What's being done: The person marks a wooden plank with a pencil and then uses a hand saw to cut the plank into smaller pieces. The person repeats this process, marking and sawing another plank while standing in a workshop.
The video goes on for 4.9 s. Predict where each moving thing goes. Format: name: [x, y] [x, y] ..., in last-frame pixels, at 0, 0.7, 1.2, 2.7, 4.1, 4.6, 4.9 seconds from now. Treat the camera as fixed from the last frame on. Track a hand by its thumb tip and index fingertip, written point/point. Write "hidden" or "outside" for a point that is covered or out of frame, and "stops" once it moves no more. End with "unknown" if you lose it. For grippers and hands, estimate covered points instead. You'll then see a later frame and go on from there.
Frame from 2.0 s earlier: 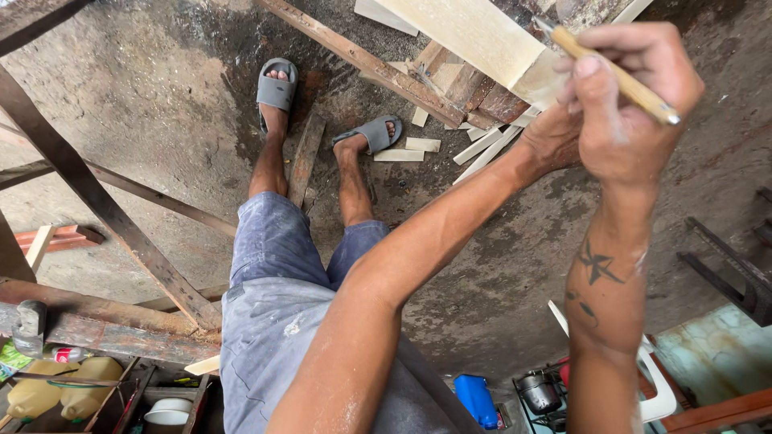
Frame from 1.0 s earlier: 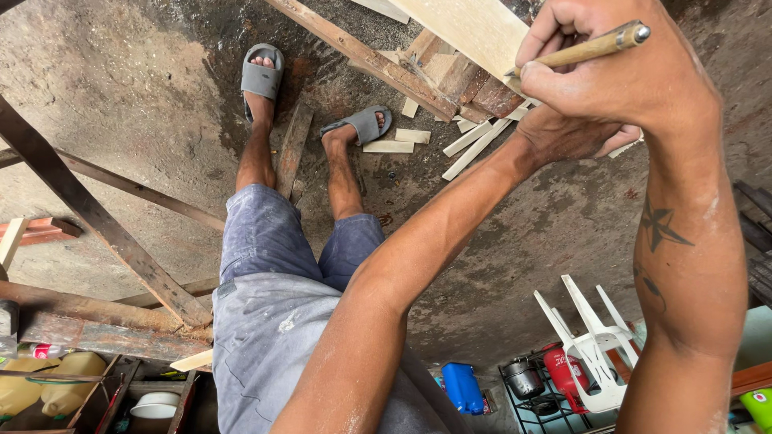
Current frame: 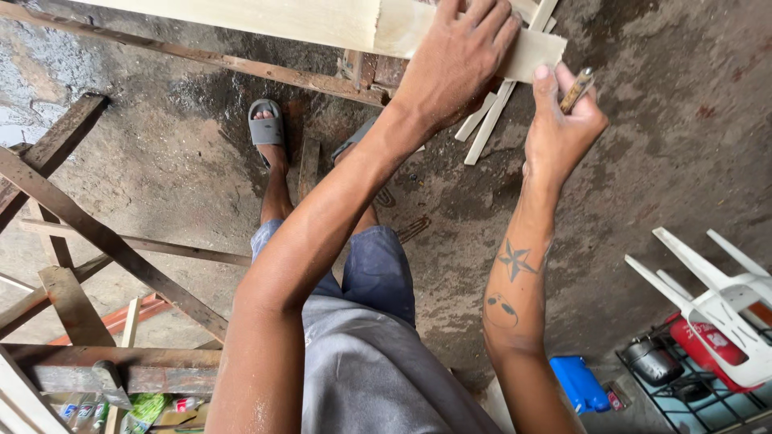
wooden-barrel pencil: [575, 92] [582, 89] [591, 84] outside [577, 175] [561, 155] [527, 97]
short wooden template piece: [470, 43] [476, 39] [483, 33] [533, 49] [493, 22] [227, 2] [267, 6]
left hand: [491, 57]/[507, 4] [502, 39]/[509, 7] [509, 40]/[507, 18] [508, 33]/outside [532, 34]/outside [241, 17]/outside [262, 9]/outside
right hand: [542, 71]/[558, 63] [549, 68]/[554, 63] [555, 64]/[555, 59] [363, 44]/[365, 25] [556, 129]/[591, 119] [550, 112]/[550, 92] [494, 88]/[507, 79]

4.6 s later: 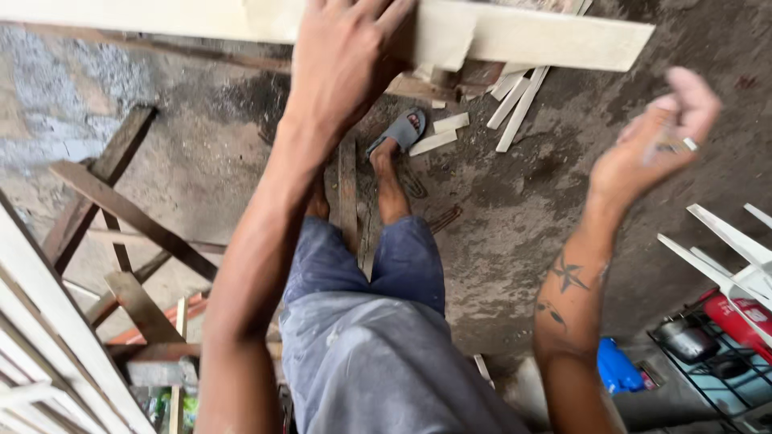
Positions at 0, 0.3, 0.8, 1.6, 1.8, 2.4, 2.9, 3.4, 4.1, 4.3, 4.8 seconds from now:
wooden-barrel pencil: [678, 145] [636, 90] [565, 76] [530, 71] [530, 68] [535, 65] [483, 72] [478, 76] [513, 19] outside outside
short wooden template piece: [362, 22] [392, 21] [374, 22] [412, 23] [412, 20] [397, 21] [394, 18] [387, 17] [376, 9] [374, 7] [409, 5]
long pale wooden plank: [241, 17] [241, 17] outside [334, 8] [327, 5] [265, 6] [256, 4] [243, 1] outside stops
left hand: [370, 34]/outside [382, 24]/outside [406, 62]/outside [429, 63]/outside [429, 63]/outside [421, 64]/outside [419, 58]/outside [418, 59]/outside [418, 30]/outside outside outside
right hand: [666, 104]/[666, 85] [601, 84]/[612, 75] [533, 68]/[576, 42] [498, 54]/[549, 34] [495, 51]/[552, 30] [522, 43]/[522, 38] [472, 57]/[477, 35] [464, 60]/[467, 37] outside outside [247, 3]/outside

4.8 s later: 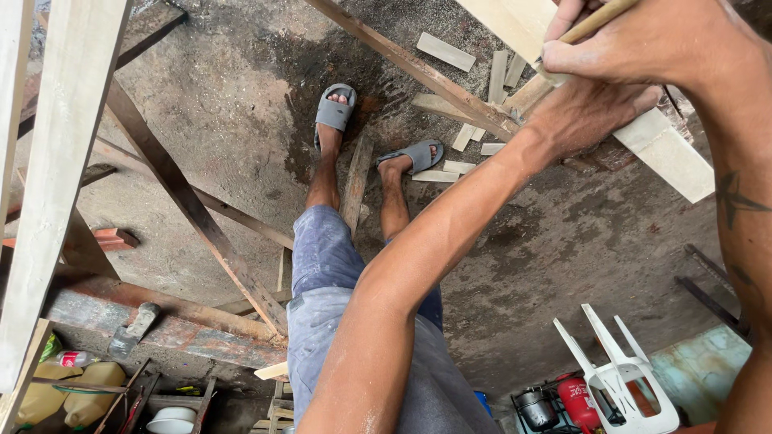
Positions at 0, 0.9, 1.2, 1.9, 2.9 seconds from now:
wooden-barrel pencil: [591, 24] [681, 70] [456, 15] outside outside
short wooden template piece: [609, 106] [605, 82] outside outside outside
left hand: [628, 91]/[643, 80] [649, 96]/[656, 81] [476, 17]/outside [68, 47]/outside [71, 28]/outside
right hand: [552, 52]/[559, 43] [675, 57]/[651, 61] unknown

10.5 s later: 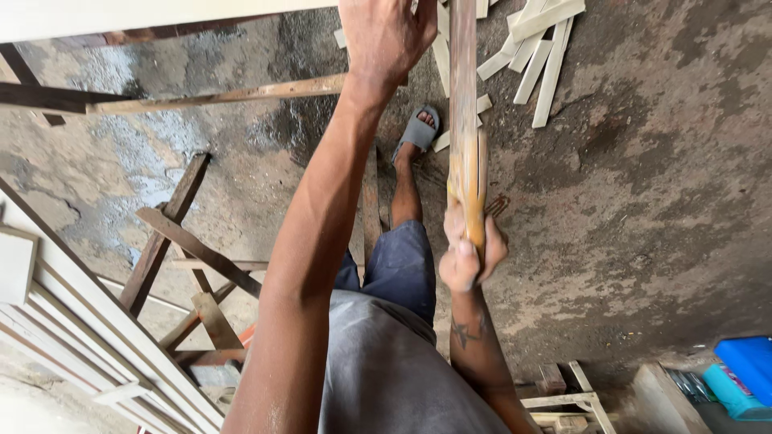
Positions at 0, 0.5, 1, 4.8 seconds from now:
long pale wooden plank: hidden [205, 7] hidden [244, 1]
right hand: [468, 234]/[460, 213] [473, 244]/[465, 232] [470, 231]/[498, 215] [452, 262]/[471, 251]

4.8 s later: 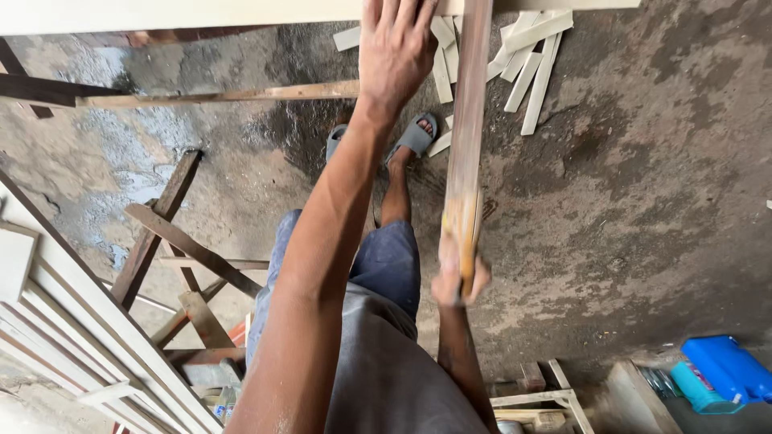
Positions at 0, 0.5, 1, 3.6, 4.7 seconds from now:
long pale wooden plank: [265, 11] [262, 13] [268, 12] outside [272, 1]
hand saw with orange handle: [467, 157] [466, 153] [465, 160] [449, 161] [459, 179]
right hand: [454, 265]/[473, 254] [455, 252]/[466, 238] [457, 260]/[471, 244] [443, 271]/[454, 256] [452, 294]/[460, 282]

